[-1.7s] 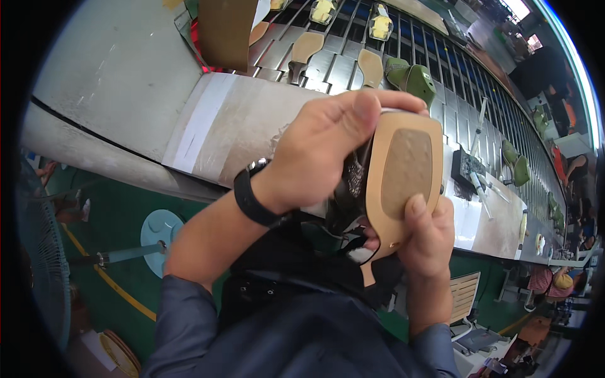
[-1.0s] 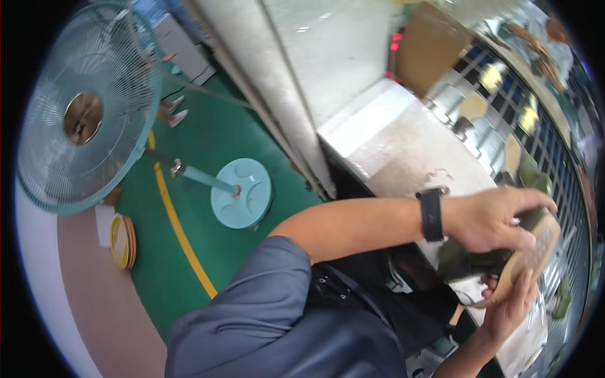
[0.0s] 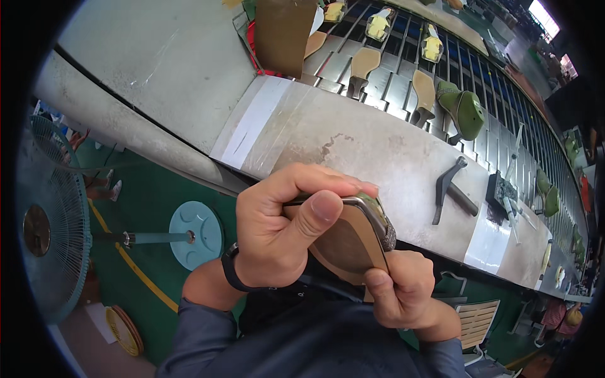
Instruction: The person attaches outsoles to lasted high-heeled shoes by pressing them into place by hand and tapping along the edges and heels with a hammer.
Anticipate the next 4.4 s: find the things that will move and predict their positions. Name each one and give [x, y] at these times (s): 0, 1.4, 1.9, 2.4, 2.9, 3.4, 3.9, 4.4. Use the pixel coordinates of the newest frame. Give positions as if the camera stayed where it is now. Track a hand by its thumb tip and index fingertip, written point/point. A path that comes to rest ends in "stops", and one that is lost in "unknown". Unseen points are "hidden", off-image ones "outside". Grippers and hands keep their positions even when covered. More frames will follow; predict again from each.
green lasted shoe with silver straps: [373, 219] [345, 173] [357, 174] [424, 193] [371, 204] [375, 197] stops
tan outsole with silver heel: [348, 244] [325, 192] [334, 193] [444, 211] [393, 215] [389, 221] [380, 215] [389, 202]
left hand: [332, 203]/[348, 189] [301, 107]/[291, 120] [307, 105]/[295, 119] [392, 125]/[413, 146] [376, 108]/[393, 150] [367, 132]/[398, 162] [358, 138]/[396, 165] [403, 126]/[407, 136]
right hand: [359, 269]/[362, 261] [352, 225]/[364, 226] [357, 216]/[372, 222] [497, 188]/[484, 166] [407, 245]/[417, 220] [407, 225]/[405, 198] [396, 210]/[396, 183] [403, 161]/[407, 146]

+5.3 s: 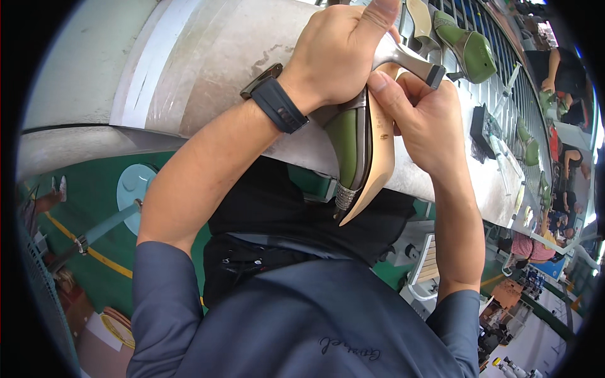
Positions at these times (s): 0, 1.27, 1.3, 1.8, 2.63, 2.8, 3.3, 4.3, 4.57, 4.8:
green lasted shoe with silver straps: [351, 137] [345, 90] [337, 99] [323, 98] [349, 92] [351, 90] [350, 92] [367, 102] [370, 103] [375, 102]
tan outsole with silver heel: [381, 137] [357, 119] [350, 128] [330, 136] [349, 125] [350, 125] [354, 125] [384, 115] [387, 113] [390, 115]
black cobbler's hammer: [439, 121] [439, 121] [439, 121] [439, 121] [439, 121] [439, 121] [439, 121] [440, 144] [452, 134] [461, 127]
left hand: outside/[389, 42] [314, 98]/[292, 51] [312, 137]/[277, 72] [318, 133]/[301, 104] [329, 127]/[349, 55] [328, 126]/[348, 58] [332, 126]/[348, 61] [371, 122]/[408, 51] [364, 122]/[405, 54] [365, 121]/[414, 54]
right hand: [365, 79]/[381, 99] [360, 140]/[383, 86] [364, 143]/[390, 85] [342, 135]/[360, 116] [363, 126]/[382, 60] [362, 120]/[381, 59] [368, 119]/[376, 61] [423, 121]/[429, 100] [437, 112]/[424, 98] [429, 119]/[432, 94]

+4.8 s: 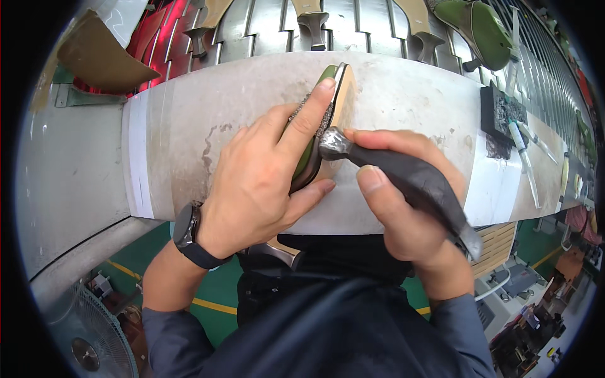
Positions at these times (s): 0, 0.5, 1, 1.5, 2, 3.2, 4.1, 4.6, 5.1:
green lasted shoe with silver straps: [304, 161] [305, 160] [304, 152] [276, 165] [282, 169] [258, 286] [249, 197] [255, 189] [256, 188]
tan outsole with silver heel: [328, 168] [326, 162] [322, 167] [300, 194] [303, 194] [303, 302] [291, 204] [296, 191] [291, 181]
black cobbler's hammer: [402, 180] [422, 81] [378, 195] [355, 239] [328, 253] outside [375, 282] [369, 245] [361, 250]
left hand: [314, 176]/[329, 77] [313, 182]/[321, 82] [307, 174]/[316, 70] [298, 166]/[290, 87] [298, 162]/[297, 117] [333, 298]/[210, 119] [310, 241]/[265, 232] [322, 230]/[270, 224] [314, 235]/[286, 226]
right hand: [363, 171]/[364, 130] [376, 76]/[372, 58] [344, 179]/[341, 142] [330, 209]/[332, 181] [304, 244]/[305, 216] outside/[495, 308] [352, 268]/[347, 247] [353, 235]/[343, 211] [347, 254]/[341, 224]

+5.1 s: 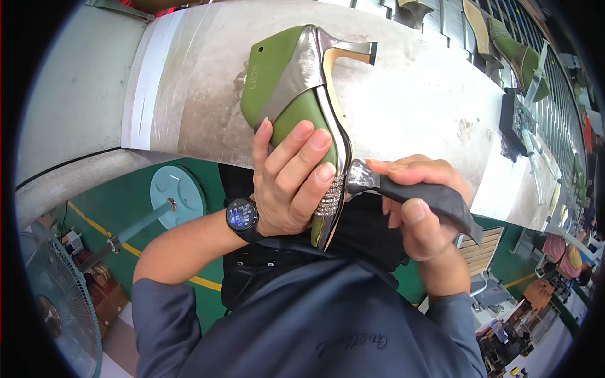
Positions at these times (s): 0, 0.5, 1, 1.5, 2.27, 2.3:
green lasted shoe with silver straps: [298, 118] [303, 114] [313, 110] [315, 123] [335, 146] [335, 145]
tan outsole with silver heel: [340, 118] [344, 118] [349, 110] [353, 115] [372, 134] [372, 136]
black cobbler's hammer: [416, 197] [414, 246] [407, 266] [440, 205] [427, 96] [426, 93]
left hand: [346, 186]/[331, 162] [329, 167]/[332, 153] [354, 185]/[333, 152] [340, 184]/[344, 170] [359, 217]/[361, 191] [360, 219]/[363, 192]
right hand: [398, 202]/[396, 168] [364, 249]/[368, 213] [369, 267]/[375, 241] [403, 213]/[404, 167] [391, 77]/[383, 66] [391, 75]/[382, 61]

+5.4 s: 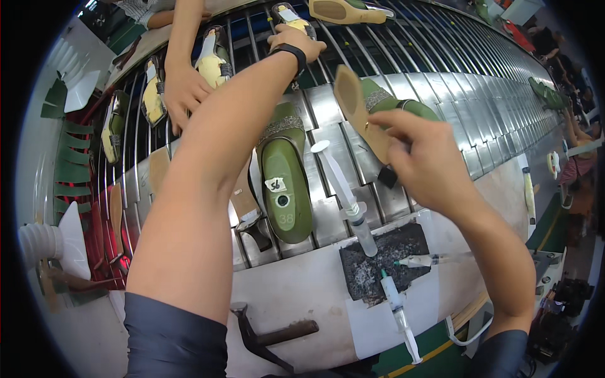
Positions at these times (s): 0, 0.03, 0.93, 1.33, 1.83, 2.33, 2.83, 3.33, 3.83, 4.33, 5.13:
green lasted shoe with silver straps: [293, 23] [297, 23] [161, 338] [167, 349] [135, 369] outside hidden hidden hidden outside hidden
tan outsole with silver heel: [364, 118] [375, 123] [212, 292] [222, 333] [244, 301] [307, 361] outside outside outside outside outside
left hand: [323, 44]/[278, 32] [321, 42]/[278, 31] [181, 363]/[151, 350] [179, 366]/[162, 356] outside/[98, 353] unknown
right hand: [393, 144]/[382, 132] [400, 133]/[388, 119] [227, 326]/[220, 313] [237, 348]/[228, 334] [271, 337]/[273, 327] outside/[294, 374] outside outside outside outside outside

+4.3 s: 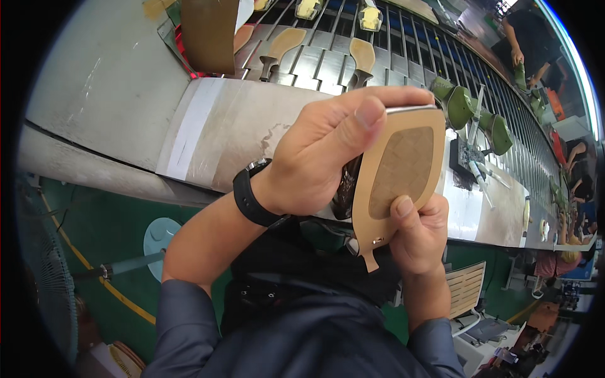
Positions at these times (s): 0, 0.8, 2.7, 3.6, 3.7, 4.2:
green lasted shoe with silver straps: [352, 180] [353, 132] [300, 149] [352, 202] [324, 169] [326, 202]
tan outsole with silver heel: [395, 180] [380, 180] [331, 132] [354, 148] [380, 152] [347, 208]
left hand: [382, 99]/[419, 99] [358, 154]/[380, 95] [354, 39]/[340, 43] outside/[392, 40] [287, 32]/[348, 62] [321, 115]/[352, 142]
right hand: [397, 195]/[375, 189] [398, 191]/[366, 198] [345, 137]/[328, 147] [378, 112]/[377, 81] [428, 127]/[417, 102] [364, 234]/[381, 196]

